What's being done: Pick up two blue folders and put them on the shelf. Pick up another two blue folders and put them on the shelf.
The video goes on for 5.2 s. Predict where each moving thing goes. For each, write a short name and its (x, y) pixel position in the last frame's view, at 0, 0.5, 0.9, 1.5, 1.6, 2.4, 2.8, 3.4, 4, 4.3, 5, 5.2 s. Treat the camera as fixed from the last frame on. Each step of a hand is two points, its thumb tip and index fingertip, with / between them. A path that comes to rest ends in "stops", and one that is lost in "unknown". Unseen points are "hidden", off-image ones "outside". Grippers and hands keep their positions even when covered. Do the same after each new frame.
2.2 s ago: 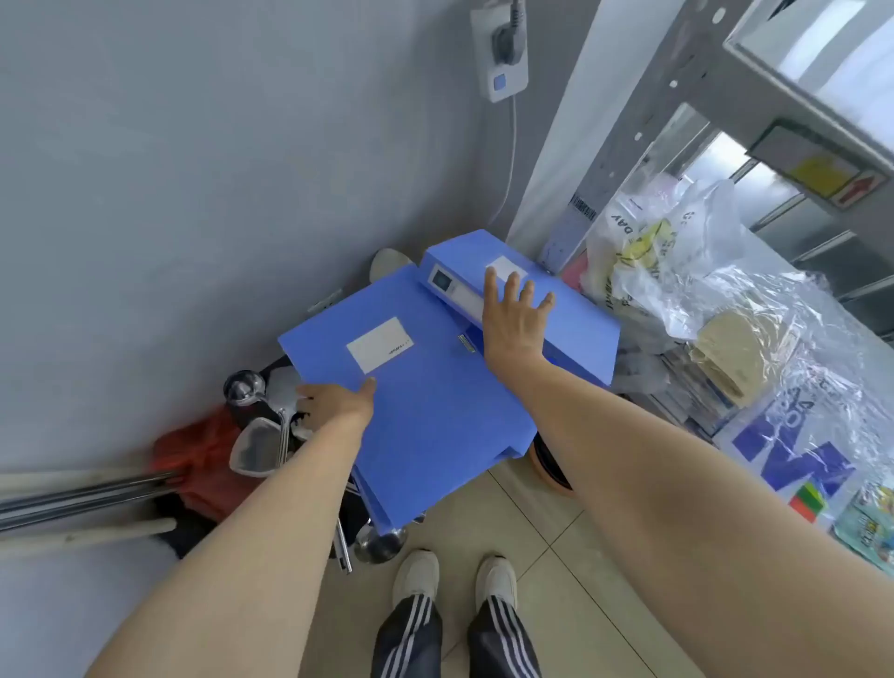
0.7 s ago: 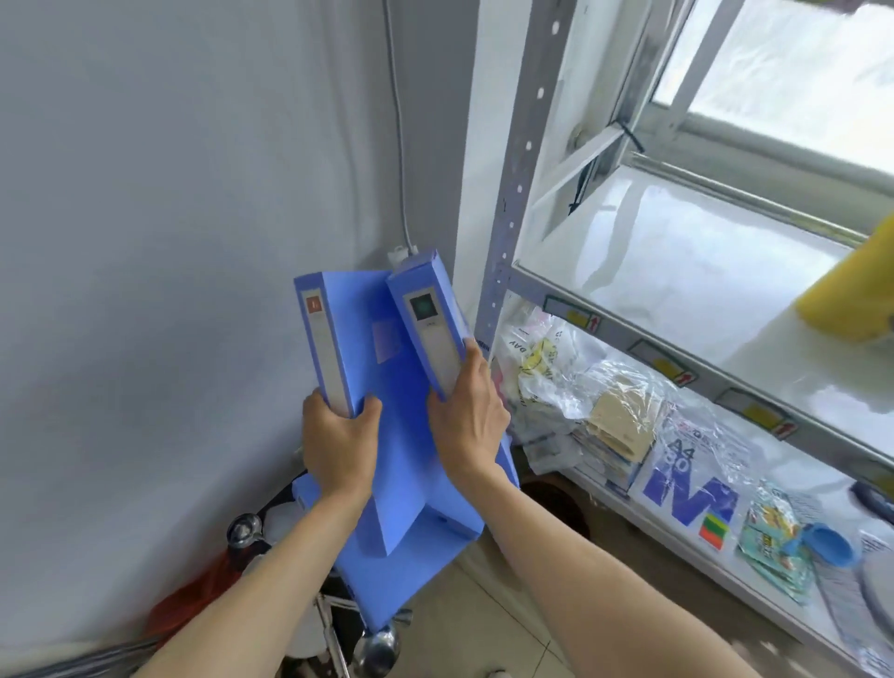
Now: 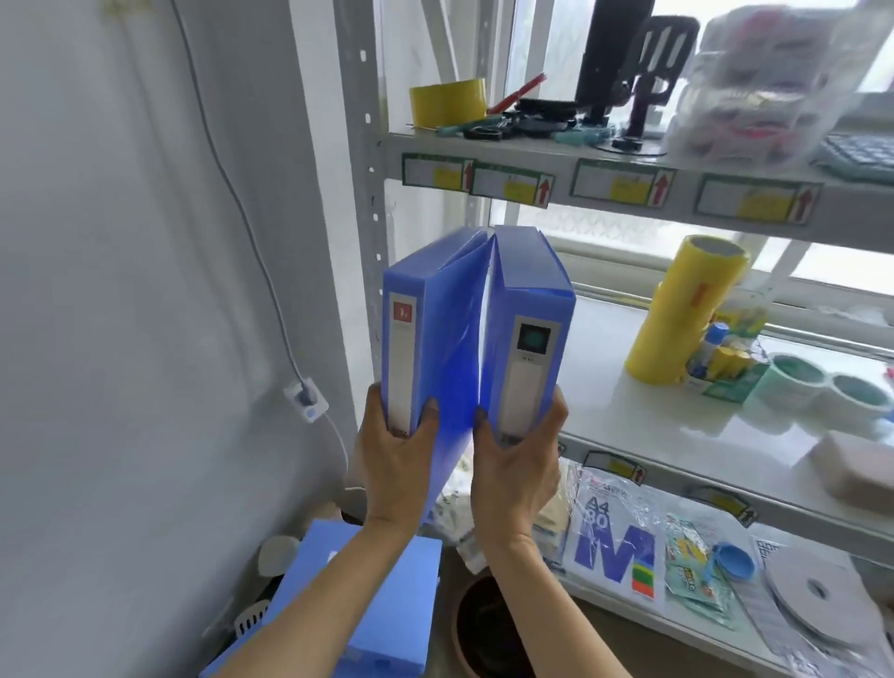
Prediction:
thin blue folder with red logo: (430, 356) (486, 290) (478, 274) (473, 279) stops
thick blue folder with green logo: (522, 350) (538, 291) (521, 275) stops
thick blue folder with green logo: (240, 654) (240, 654) (240, 654) (240, 654) (240, 654) (240, 654) (240, 654) (203, 676) (228, 656) (237, 636) (258, 573) (290, 547)
thick blue folder with green logo: (374, 594) (374, 594) (374, 594) (374, 594) (374, 594) (374, 594) (374, 594) (295, 604) (314, 587) (320, 568) (336, 513) (386, 489)
left hand: (429, 397)/(406, 379) (489, 317)/(464, 305) (489, 297)/(462, 284) (485, 304)/(453, 278) (478, 313)/(447, 286) (277, 631)/(264, 650) outside outside (308, 665)/outside (305, 628)/(262, 649) (321, 558)/(267, 553) (346, 560)/(286, 538)
right hand: (483, 403)/(544, 385) (500, 321)/(548, 307) (490, 302)/(529, 287) (483, 328)/(528, 305) (482, 333)/(529, 312) (355, 600)/(358, 554) (362, 663)/(334, 605) (383, 636)/(351, 591) (386, 619)/(358, 568) (385, 578)/(368, 538) (376, 544)/(416, 497) (407, 546)/(460, 503)

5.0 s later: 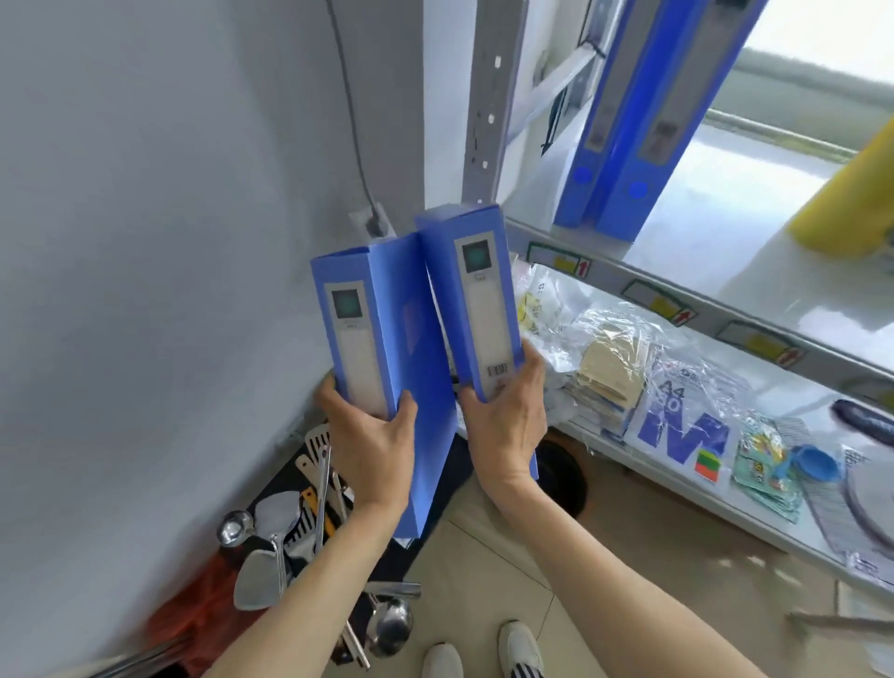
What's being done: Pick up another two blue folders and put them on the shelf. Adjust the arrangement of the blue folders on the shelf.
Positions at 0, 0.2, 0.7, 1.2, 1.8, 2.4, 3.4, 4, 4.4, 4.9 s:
thick blue folder with green logo: (677, 119) (677, 119) (677, 119) (677, 119) (677, 119) (677, 119) (677, 119) (656, 123) (670, 124) (657, 128)
thick blue folder with green logo: (384, 377) (425, 350) (853, 139) (889, 53) (797, 79) (779, 87) stops
thick blue folder with green logo: (478, 322) (546, 301) outside outside (840, 118) (823, 124) (856, 111) stops
left hand: (408, 390)/(349, 376) (447, 393)/(378, 358) (826, 289)/(736, 213) (878, 135)/(821, 61) (794, 133)/(736, 84) (735, 217)/(713, 171) (624, 169)/(565, 132) (621, 176)/(618, 140) (620, 181)/(618, 141) (649, 209)/(617, 165)
right hand: (465, 385)/(517, 342) (516, 391)/(596, 350) (826, 329)/outside (843, 152)/outside (761, 170)/(853, 149) (714, 224)/(784, 197) (649, 186)/(689, 143) (633, 184)/(678, 170) (636, 191)/(691, 174) (721, 259)/(781, 234)

